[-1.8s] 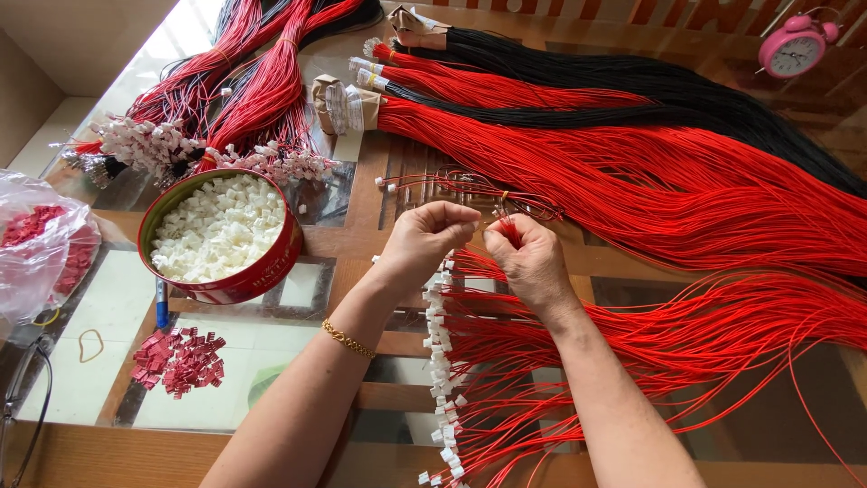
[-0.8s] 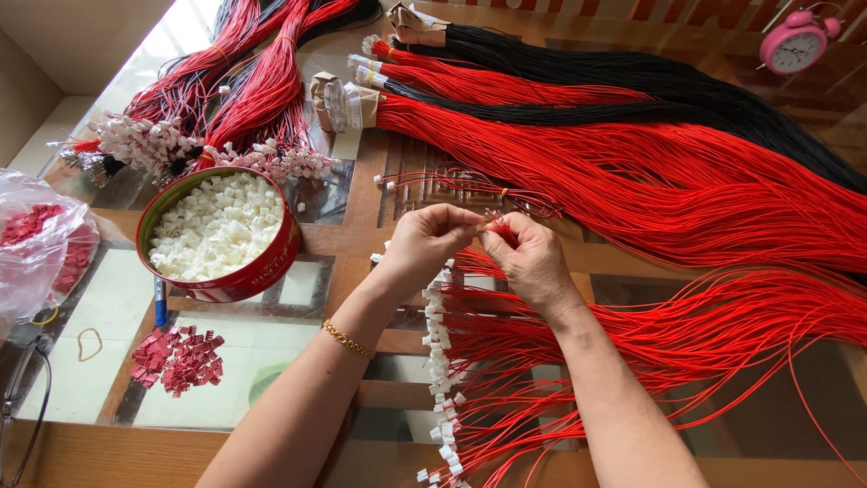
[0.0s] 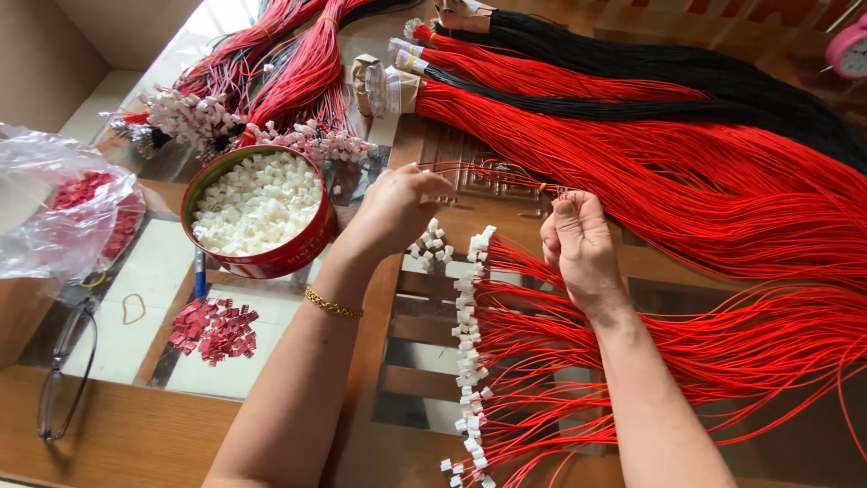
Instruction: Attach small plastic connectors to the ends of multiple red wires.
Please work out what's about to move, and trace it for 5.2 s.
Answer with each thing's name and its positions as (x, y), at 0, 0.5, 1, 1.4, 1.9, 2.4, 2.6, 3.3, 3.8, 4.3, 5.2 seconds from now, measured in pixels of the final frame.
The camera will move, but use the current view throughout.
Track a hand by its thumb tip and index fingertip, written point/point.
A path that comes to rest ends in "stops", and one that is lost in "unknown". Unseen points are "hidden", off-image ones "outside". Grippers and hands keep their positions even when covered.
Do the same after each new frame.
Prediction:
small bunch of red wires: (562, 201) (564, 216) (562, 220) (552, 219) (553, 223) (553, 224) (553, 224) (549, 225) (548, 222) (543, 220) (540, 226)
left hand: (440, 206)/(450, 195) (441, 229)/(441, 224) (446, 237)/(442, 237) (465, 247)/(458, 241) (500, 205)/(508, 204) (504, 217)/(510, 204) (500, 215)/(507, 205) (505, 218)/(511, 207) (511, 217)/(513, 207) (508, 221)/(510, 209) (469, 246)/(456, 234)
right hand: (563, 198)/(550, 203) (539, 213)/(539, 216) (524, 227)/(530, 220) (524, 220)/(528, 223) (525, 227)/(527, 235) (525, 232)/(528, 234) (527, 232)/(530, 232) (527, 233)/(530, 235) (528, 229)/(528, 229) (529, 215)/(520, 225) (522, 228)/(522, 228)

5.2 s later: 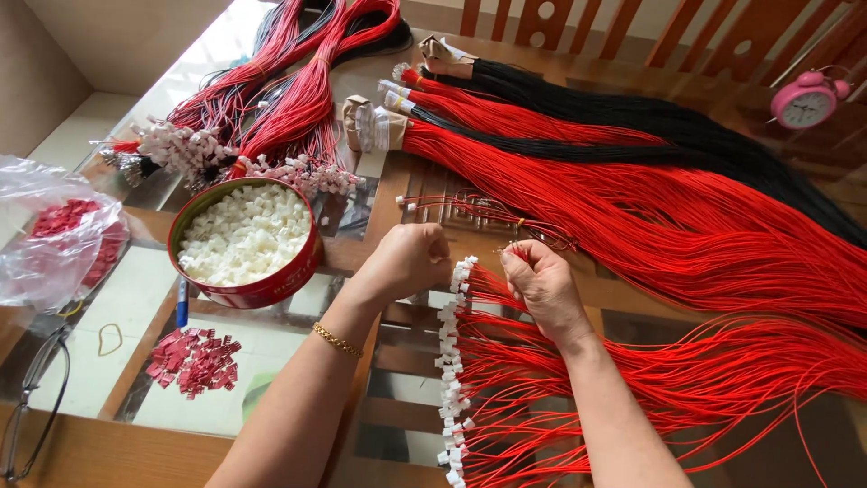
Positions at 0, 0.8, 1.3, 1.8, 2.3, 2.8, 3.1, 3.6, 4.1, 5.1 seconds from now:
small bunch of red wires: (519, 252) (516, 251) (524, 250) (523, 253) (517, 253) (550, 239) (531, 249) (518, 253) (515, 251) (526, 249)
left hand: (451, 270)/(438, 259) (489, 252)/(493, 244) (487, 249)/(488, 237) (486, 252)/(491, 237) (488, 252)/(491, 238) (442, 242)/(456, 227) (410, 264)/(404, 245) (432, 267)/(425, 264) (497, 250)/(496, 241) (489, 255)/(491, 232)
right hand: (502, 254)/(502, 254) (499, 256)/(502, 255) (500, 249)/(503, 239) (504, 258)/(505, 260) (499, 256)/(499, 259) (536, 238)/(525, 236) (523, 240)/(524, 244) (508, 246)/(503, 248) (504, 250)/(504, 254) (506, 252)/(509, 252)

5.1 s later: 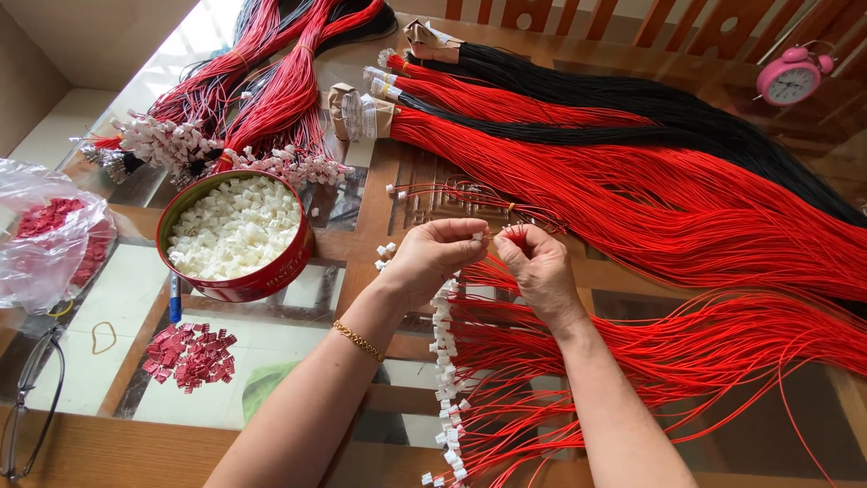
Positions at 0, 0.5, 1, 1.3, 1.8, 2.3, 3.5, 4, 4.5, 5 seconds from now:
small bunch of red wires: (515, 239) (515, 239) (513, 240) (514, 240) (510, 241) (511, 244) (528, 254) (534, 260) (548, 268) (545, 268)
left hand: (478, 246)/(480, 223) (477, 240)/(483, 223) (479, 242)/(485, 225) (475, 239)/(483, 221) (476, 242)/(482, 224) (478, 242)/(488, 228) (468, 255)/(477, 230) (495, 248)/(499, 242) (488, 255)/(495, 242) (480, 253)/(487, 242)
right hand: (495, 242)/(498, 242) (493, 249)/(497, 250) (495, 250)/(498, 249) (494, 249)/(497, 247) (494, 253)/(497, 248) (490, 243)/(491, 248) (520, 250)/(518, 251) (512, 255)/(507, 256) (517, 263)/(517, 263) (512, 264)/(511, 268)

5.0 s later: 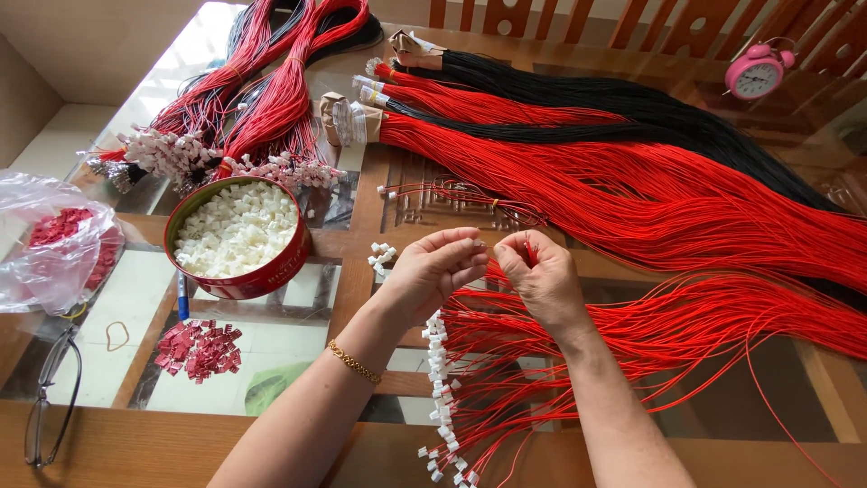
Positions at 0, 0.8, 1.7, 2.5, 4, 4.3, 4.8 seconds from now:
small bunch of red wires: (527, 252) (521, 255) (513, 260) (532, 247) (518, 261) (509, 263) (536, 253)
small white plastic connector: hidden hidden hidden hidden (481, 249) (482, 251) (500, 227)
left hand: (467, 241)/(474, 231) (473, 246)/(478, 232) (480, 248)/(484, 235) (393, 260)/(386, 250) (469, 237)/(478, 236) (475, 241)/(479, 239) (407, 230)/(410, 218)
right hand: (496, 250)/(496, 254) (497, 253)/(498, 254) (493, 258)/(494, 256) (502, 245)/(506, 248) (489, 259)/(492, 256) (488, 262)/(489, 259) (512, 233)/(495, 237)

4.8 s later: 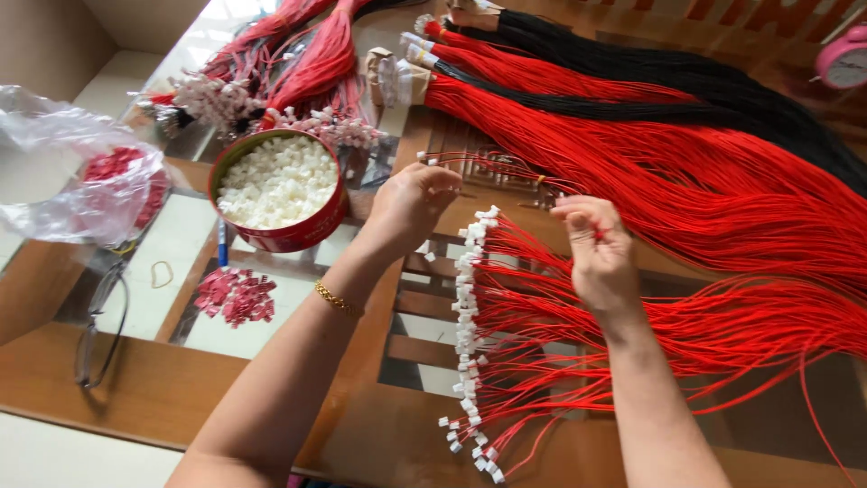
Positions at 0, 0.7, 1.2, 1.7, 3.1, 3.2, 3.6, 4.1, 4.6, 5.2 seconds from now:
small bunch of red wires: (596, 235) (579, 230) (589, 237) (584, 236) (557, 240) (557, 241) (621, 224) (593, 231) (583, 234) (571, 234)
small white plastic connector: hidden (499, 218) (526, 224) (529, 220) (535, 227) (535, 229) (575, 192) hidden hidden hidden
small white plastic connector: hidden hidden hidden hidden hidden hidden hidden hidden (502, 212) (525, 215)
left hand: (454, 196)/(459, 183) (485, 225)/(494, 214) (520, 212)/(531, 201) (521, 215)/(534, 201) (530, 224)/(537, 213) (532, 224)/(539, 213) (464, 212)/(478, 186) (428, 248)/(430, 241) (499, 210)/(508, 214) (516, 208)/(527, 202)
right hand: (573, 209)/(552, 212) (553, 217)/(545, 219) (546, 225)/(550, 223) (544, 231)/(547, 227) (535, 239)/(539, 237) (537, 238)/(539, 234) (595, 198)/(574, 200) (554, 218)/(555, 223) (541, 224)/(543, 225) (541, 224)/(540, 232)

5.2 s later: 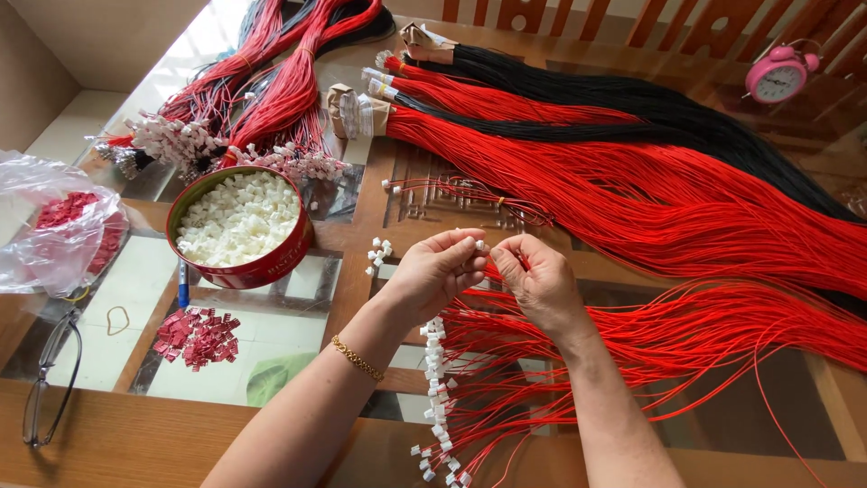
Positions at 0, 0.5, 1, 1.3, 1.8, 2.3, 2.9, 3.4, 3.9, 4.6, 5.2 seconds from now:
small bunch of red wires: (522, 259) (520, 260) (513, 263) (552, 254) (542, 240) (524, 254) (530, 252) (531, 256) (533, 255) (526, 259) (521, 262)
small white plastic connector: hidden hidden hidden hidden (377, 259) (482, 243) (495, 249) (480, 245) (485, 244) (485, 247) (490, 252)
left hand: (470, 237)/(481, 231) (476, 240)/(484, 234) (482, 243)/(487, 235) (473, 264)/(480, 258) (381, 267)/(366, 265) (479, 247)/(478, 233) (489, 245)/(494, 242) (475, 244)/(483, 229) (477, 243)/(484, 230) (477, 247)/(486, 232) (481, 250)/(487, 238)
right hand: (494, 252)/(493, 259) (495, 253)/(497, 263) (493, 251)/(496, 265) (526, 234)/(512, 239) (519, 238)/(513, 242) (492, 251)/(492, 252) (496, 253)/(498, 251) (494, 251)/(498, 245) (502, 256)/(503, 257) stops

